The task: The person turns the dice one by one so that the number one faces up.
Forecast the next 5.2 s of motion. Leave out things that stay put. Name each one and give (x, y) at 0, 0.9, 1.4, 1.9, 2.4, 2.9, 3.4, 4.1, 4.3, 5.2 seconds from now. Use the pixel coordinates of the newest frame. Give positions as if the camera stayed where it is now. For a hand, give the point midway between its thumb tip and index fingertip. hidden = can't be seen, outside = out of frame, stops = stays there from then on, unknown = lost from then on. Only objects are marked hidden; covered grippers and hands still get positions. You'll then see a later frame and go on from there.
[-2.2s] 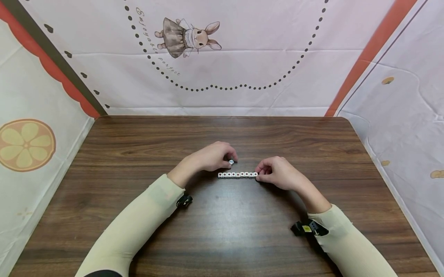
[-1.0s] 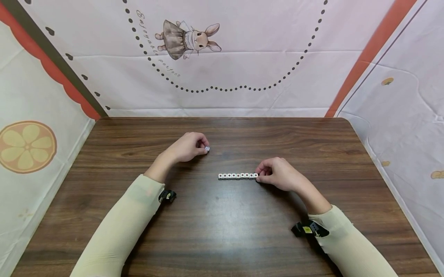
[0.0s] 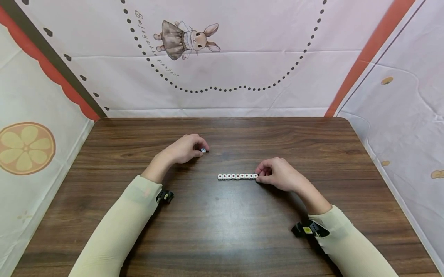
small white die: (203, 151) (199, 146) (198, 147) (198, 148) (199, 146) stops
left hand: (202, 153) (195, 147) (195, 148) (197, 150) (196, 147) (194, 147) (194, 148) (196, 148) (194, 146) (192, 146)

